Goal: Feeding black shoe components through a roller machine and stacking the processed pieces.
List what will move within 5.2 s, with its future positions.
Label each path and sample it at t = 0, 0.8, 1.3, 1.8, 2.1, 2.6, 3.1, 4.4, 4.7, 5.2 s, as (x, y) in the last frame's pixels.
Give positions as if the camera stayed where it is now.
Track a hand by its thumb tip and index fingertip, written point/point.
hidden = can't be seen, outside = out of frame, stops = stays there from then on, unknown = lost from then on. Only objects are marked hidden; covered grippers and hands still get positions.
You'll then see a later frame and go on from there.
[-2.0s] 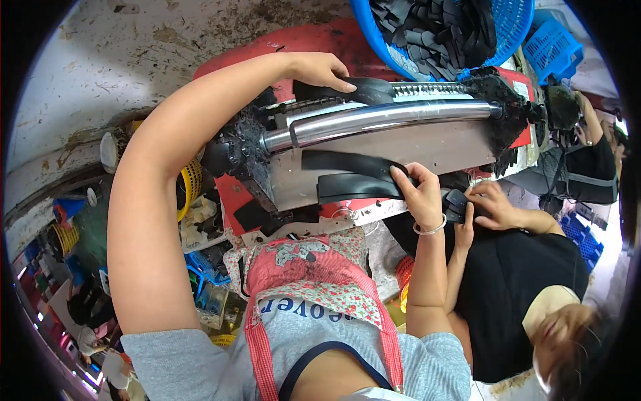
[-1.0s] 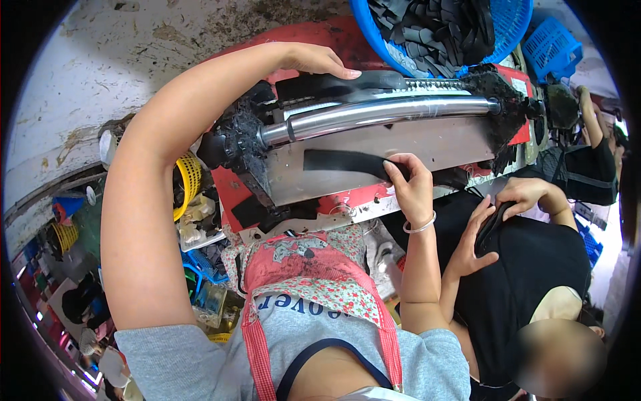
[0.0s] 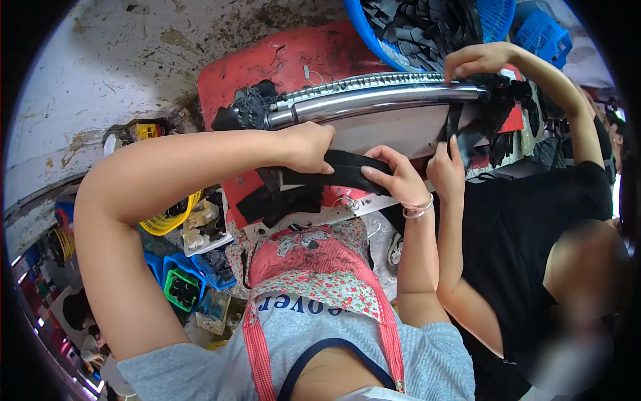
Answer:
small bunch of black shoe strips: (343, 169) (347, 163) (348, 160) (344, 160) (356, 167) (336, 75) (338, 73) (232, 128) stops
thick stack of black shoe strips: (278, 204) (278, 204) (278, 204) (278, 204) (278, 204) (278, 204) (278, 204) (270, 201) (263, 209) (269, 209)
left hand: (332, 170)/(325, 148) (345, 96)/(339, 88) (341, 77)/(339, 79) (352, 74)/(342, 79) (350, 72)/(337, 76) (334, 70)/(334, 71) (337, 81)/(338, 77) (253, 167)/(243, 156) (256, 218)/(247, 211) (261, 216)/(247, 204)
right hand: (363, 170)/(361, 160) (381, 156)/(384, 164) (378, 165)/(381, 160) (373, 158)/(380, 152) (387, 159)/(393, 163) (386, 160)/(389, 157) (390, 137)/(398, 126) (286, 197)/(281, 178) (272, 194)/(269, 183) (296, 200)/(297, 195)

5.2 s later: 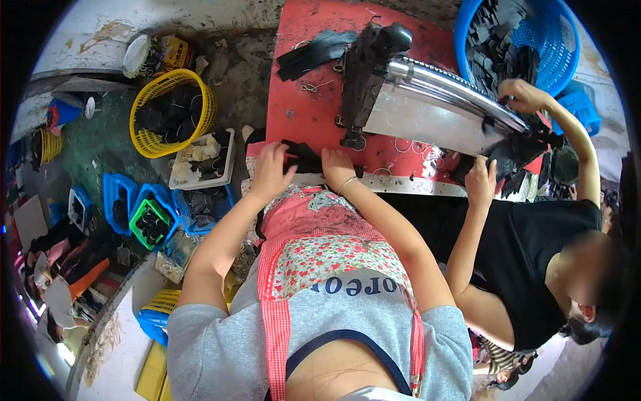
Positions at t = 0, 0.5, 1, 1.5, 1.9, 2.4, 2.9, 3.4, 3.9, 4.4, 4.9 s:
thick stack of black shoe strips: (303, 158) (335, 205) (355, 218) (366, 212) (359, 211) (333, 210) (334, 200) (423, 139) (435, 137) stops
left hand: (291, 163)/(282, 145) (323, 212)/(321, 197) (328, 226)/(323, 208) (333, 218)/(335, 200) (338, 221)/(332, 203) (294, 214)/(292, 203) (309, 186)/(308, 177) (438, 71)/(439, 57) (434, 78)/(427, 75) (438, 70)/(427, 69) (441, 73)/(426, 70)
right hand: (326, 161)/(328, 157) (359, 222)/(357, 197) (362, 210)/(362, 198) (405, 201)/(407, 181) (357, 210)/(363, 191) (347, 224)/(345, 208) (339, 212)/(337, 191) (432, 150)/(432, 148) (439, 155)/(439, 152) (440, 157)/(440, 158) (442, 149)/(440, 155)

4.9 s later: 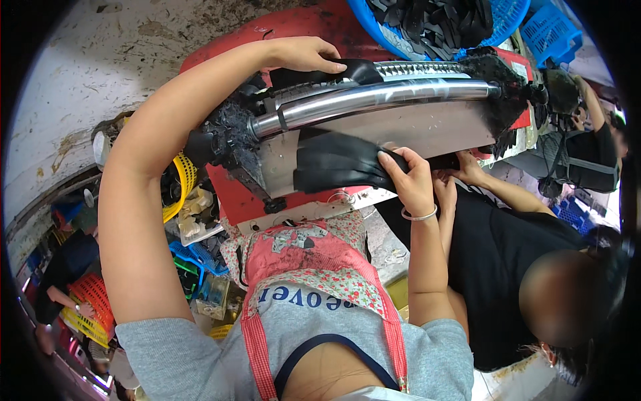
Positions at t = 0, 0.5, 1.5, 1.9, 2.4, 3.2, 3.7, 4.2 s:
thick stack of black shoe strips: (346, 163) (343, 161) (345, 165) (312, 69) (314, 67) (313, 70) (321, 67) (289, 104)
left hand: (346, 70)/(337, 69) (343, 64)/(334, 63) (334, 63)/(325, 64) (331, 53)/(320, 66) (329, 58)/(317, 60) (330, 61)/(318, 64) (318, 62)/(313, 66) (260, 121)/(282, 58)
right hand: (379, 158)/(383, 161) (384, 150)/(386, 153) (377, 163)/(378, 165) (379, 157)/(381, 157) (386, 146)/(388, 152) (368, 155)/(373, 163) (360, 69)/(368, 52) (307, 143)/(306, 100)

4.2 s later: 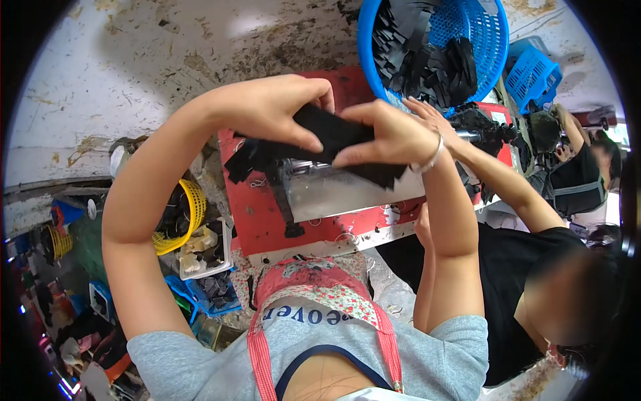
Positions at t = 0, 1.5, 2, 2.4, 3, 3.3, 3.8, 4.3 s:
thick stack of black shoe strips: (330, 138) (305, 240) (357, 206) (359, 210) (352, 214) (348, 208) (355, 207) (350, 217)
left hand: (312, 145)/(330, 107) (277, 208)/(267, 194) (315, 222)/(307, 191) (344, 136)/(339, 123) (343, 110)/(352, 106) (345, 138)/(344, 135) (347, 137)/(344, 132) (343, 136)/(349, 135)
right hand: (340, 166)/(339, 139) (335, 261)/(325, 239) (379, 208)/(377, 203) (382, 207)/(384, 213) (373, 214)/(376, 214) (365, 228)/(370, 211) (371, 223)/(372, 209) (372, 215)/(371, 217)

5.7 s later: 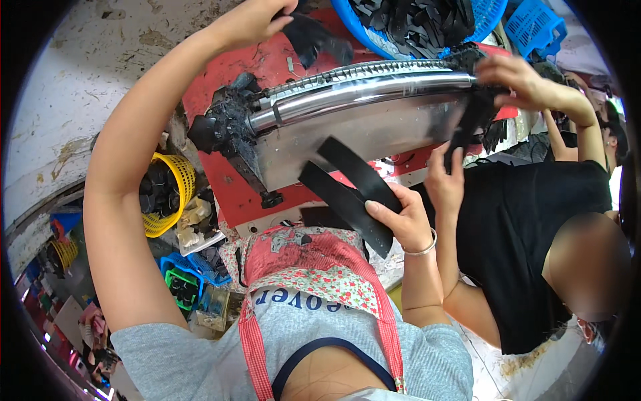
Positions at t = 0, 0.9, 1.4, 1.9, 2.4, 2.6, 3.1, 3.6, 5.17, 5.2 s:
small bunch of black shoe strips: (208, 135) (208, 135) (208, 135) (208, 135) (208, 135) (208, 135) (208, 135) (208, 135) (233, 131) (233, 130)
thick stack of black shoe strips: (353, 196) (346, 197) (321, 176) (321, 63) (312, 67) (306, 49) (313, 54) (219, 27) (239, 103) (240, 103)
left hand: (298, 25)/(291, 14) (304, 34)/(299, 25) (294, 56)/(300, 49) (309, 84)/(307, 77) (306, 89)/(304, 84) (299, 51)/(294, 40) (303, 80)/(296, 70) (212, 58)/(216, 42) (238, 126)/(212, 119) (238, 127)/(212, 119)
right hand: (368, 206)/(365, 195) (373, 215)/(369, 197) (342, 192)/(345, 181) (337, 180)/(339, 181) (337, 170)/(340, 167) (339, 183)/(344, 170) (351, 179)/(361, 166) (296, 185)/(298, 174) (234, 196)/(235, 194) (232, 190)/(233, 187)

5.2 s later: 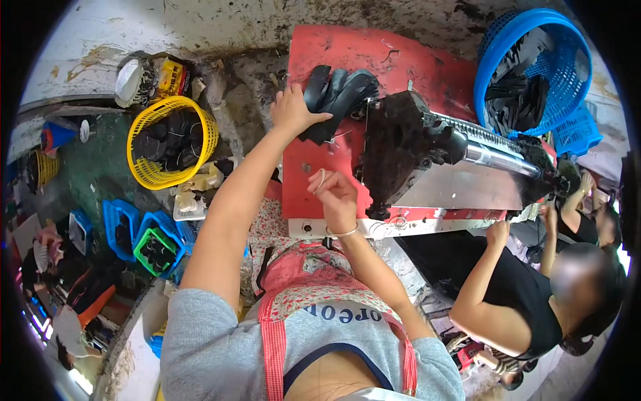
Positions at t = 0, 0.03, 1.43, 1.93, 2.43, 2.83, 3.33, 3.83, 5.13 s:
small bunch of black shoe strips: (329, 120) (329, 120) (317, 96) (324, 115) (304, 132) (274, 172) (242, 199) (235, 200) (246, 227)
thick stack of black shoe strips: (339, 94) (339, 95) (323, 86) (330, 115) (317, 120) (288, 154) (257, 182) (245, 189) (246, 227)
white rubber band: (319, 180) (321, 177) (309, 135) (306, 146) (304, 157) (301, 167) (274, 184) (252, 199) (247, 228)
blue rectangular basket of bundled strips: (190, 235) (190, 235) (190, 235) (190, 235) (190, 235) (190, 235) (190, 235) (190, 235) (239, 233)
left hand: (326, 117)/(299, 95) (327, 118)/(299, 95) (318, 80)/(321, 86) (320, 137)/(310, 132) (296, 178)/(275, 171) (249, 224)/(245, 218) (226, 240)/(210, 235) (218, 239)/(222, 239) (268, 248)/(266, 245)
right hand: (317, 191)/(321, 190) (320, 185)/(325, 183) (347, 101)/(332, 110) (324, 113)/(314, 120) (288, 160)/(286, 148) (263, 202)/(261, 189) (229, 209)/(234, 208) (213, 221)/(216, 217) (205, 206)/(210, 205)

